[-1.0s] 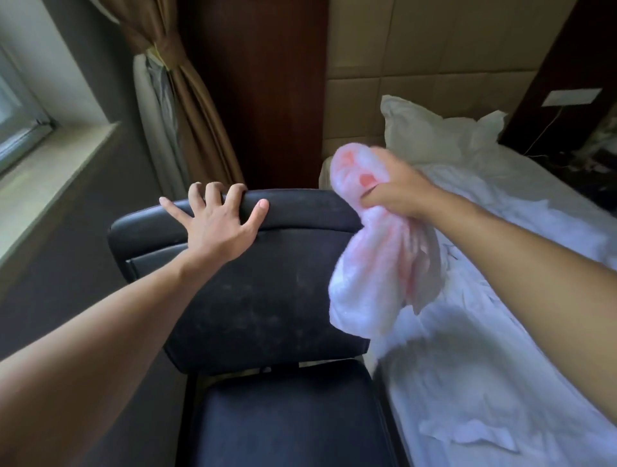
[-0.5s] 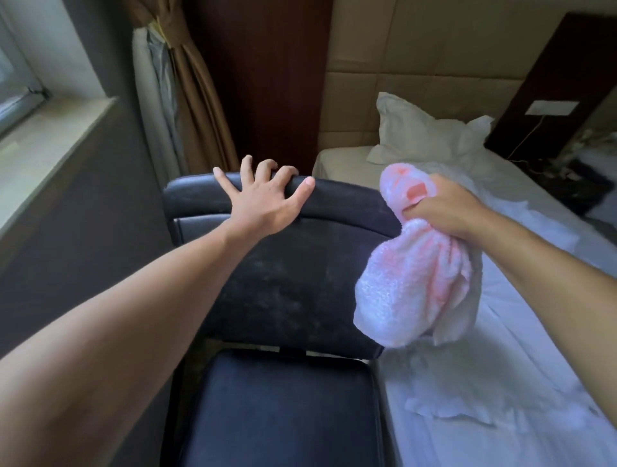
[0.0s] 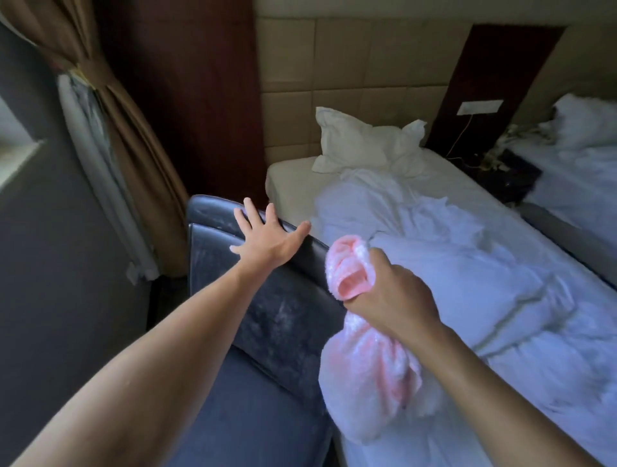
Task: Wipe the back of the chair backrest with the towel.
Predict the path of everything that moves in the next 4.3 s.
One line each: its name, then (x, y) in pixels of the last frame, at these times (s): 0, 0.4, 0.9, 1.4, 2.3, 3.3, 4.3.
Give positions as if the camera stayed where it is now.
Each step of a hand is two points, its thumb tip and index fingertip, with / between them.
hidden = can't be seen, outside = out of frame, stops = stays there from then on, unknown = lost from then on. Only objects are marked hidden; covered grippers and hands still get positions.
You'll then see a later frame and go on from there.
black leather swivel chair: (270, 323) (321, 373) outside outside outside (451, 461) outside
pink and white towel: (366, 347) (406, 434) outside outside (406, 381) (374, 408) outside
left hand: (309, 223)/(270, 205) (377, 290)/(338, 242) (411, 462)/(412, 354) outside/(421, 401) outside/(426, 379) (453, 452)/(423, 371) (461, 462)/(425, 397)
right hand: (349, 288)/(368, 261) (396, 430)/(419, 341) outside outside (408, 304)/(396, 285) (359, 353)/(354, 340) outside

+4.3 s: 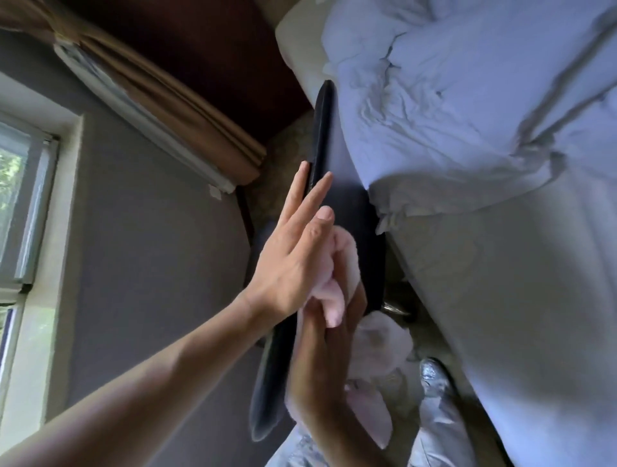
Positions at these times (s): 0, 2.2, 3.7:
black leather swivel chair: (352, 231) hidden (261, 191)
pink and white towel: (352, 327) hidden (324, 152)

